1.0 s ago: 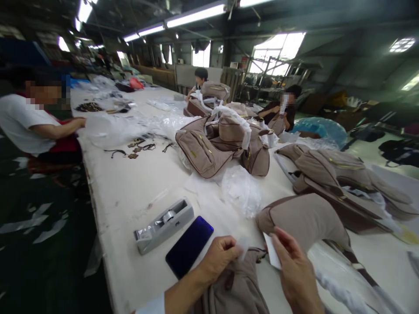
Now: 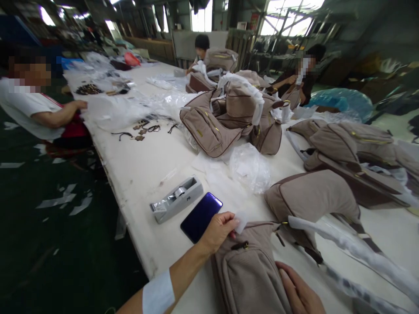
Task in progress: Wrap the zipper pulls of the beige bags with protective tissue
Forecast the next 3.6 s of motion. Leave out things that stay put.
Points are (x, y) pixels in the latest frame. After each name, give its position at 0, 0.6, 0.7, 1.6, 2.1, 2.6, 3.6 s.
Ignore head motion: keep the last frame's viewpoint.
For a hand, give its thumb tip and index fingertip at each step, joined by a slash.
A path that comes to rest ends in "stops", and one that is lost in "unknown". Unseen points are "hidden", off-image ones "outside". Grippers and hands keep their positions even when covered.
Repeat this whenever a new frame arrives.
beige shoulder bag with wrapped strap: (250, 275) (240, 274) (241, 275) (243, 281) (240, 277) stops
small white tissue piece: (241, 222) (220, 251) (218, 252) (231, 247) (231, 242) (229, 242) (226, 241)
left hand: (242, 220)/(242, 226) (218, 253)/(219, 255) (219, 254)/(217, 256) (235, 241)/(232, 249) (234, 242)/(229, 244) (232, 241)/(230, 245) (232, 248)/(231, 242)
right hand: (281, 275)/(274, 268) (240, 244)/(236, 239) (242, 245)/(239, 239) (246, 238)/(238, 228) (239, 237)/(234, 229) (240, 238)/(235, 228) (234, 242)/(232, 250)

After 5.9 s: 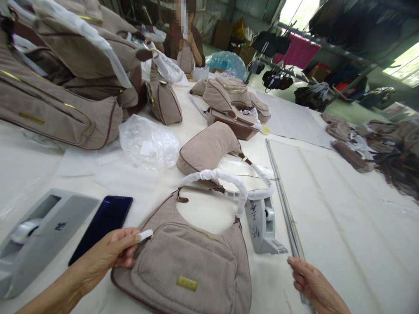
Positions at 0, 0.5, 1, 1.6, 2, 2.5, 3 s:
beige shoulder bag with wrapped strap: (189, 262) (189, 261) (168, 265) (158, 270) (165, 274) (185, 276) (193, 266)
small white tissue piece: (145, 235) (146, 235) (147, 243) (144, 244) (143, 248) (151, 244) (148, 251)
strip of clear tape: (287, 256) (280, 260) (228, 253) (150, 244) (148, 251) (151, 245) (149, 252)
left hand: (147, 234)/(132, 248) (145, 235)/(134, 247) (144, 246)/(142, 250) (144, 246)/(141, 251) (140, 249)/(139, 253) (149, 248)/(143, 253) (147, 257)/(145, 262)
right hand: (290, 255)/(293, 262) (280, 262)/(288, 271) unknown

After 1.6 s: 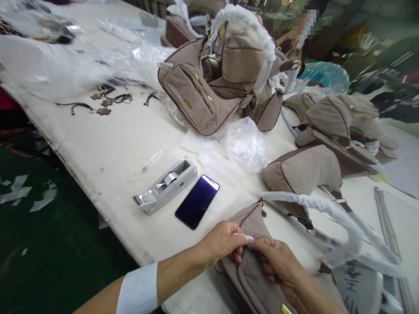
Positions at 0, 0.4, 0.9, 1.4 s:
beige shoulder bag with wrapped strap: (265, 275) (276, 285) (301, 306) (309, 302)
small white tissue piece: (247, 238) (249, 241) (255, 243) (253, 248)
left hand: (250, 241)/(244, 242) (247, 242)/(245, 244) (256, 246)/(251, 247) (254, 254)/(252, 257)
right hand: (248, 239)/(262, 252) (248, 246)/(254, 259) (248, 244)/(251, 257) (250, 252)/(252, 267)

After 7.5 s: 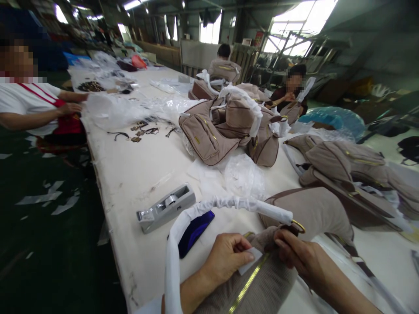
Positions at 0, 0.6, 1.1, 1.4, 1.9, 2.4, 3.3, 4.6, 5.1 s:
beige shoulder bag with wrapped strap: (262, 283) (269, 284) (277, 278) (266, 292) (280, 305) (287, 304) (292, 305) outside outside
small white tissue piece: (249, 260) (274, 249) (277, 231) (271, 244) (282, 258) (281, 253) (285, 263) (297, 274) (293, 271)
left hand: (255, 257)/(254, 256) (283, 240)/(280, 243) (281, 225)/(276, 231) (280, 244)/(277, 245) (290, 258)/(282, 245) (285, 257)/(284, 258) (286, 266)/(288, 267) (300, 279)/(286, 282) (296, 277)/(285, 280)
right hand: (278, 241)/(278, 250) (294, 244)/(283, 231) (287, 229)/(275, 215) (289, 253)/(277, 234) (293, 258)/(287, 254) (288, 254)/(285, 262) (302, 270)/(290, 267) outside outside

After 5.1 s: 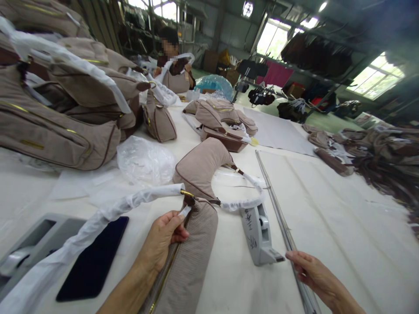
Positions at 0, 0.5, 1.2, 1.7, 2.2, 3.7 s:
beige shoulder bag with wrapped strap: (187, 262) (185, 264) (179, 260) (178, 259) (173, 257) (162, 258)
small white tissue piece: (185, 212) (185, 211) (183, 217) (183, 217) (186, 219) (184, 223)
strip of clear tape: (283, 256) (276, 270) (186, 220) (188, 218) (187, 220) hidden
right hand: (284, 251)/(288, 260) (277, 272)/(284, 281) (183, 220)/(194, 228) (186, 219)/(194, 226) (188, 219)/(194, 221) (192, 223)/(191, 215)

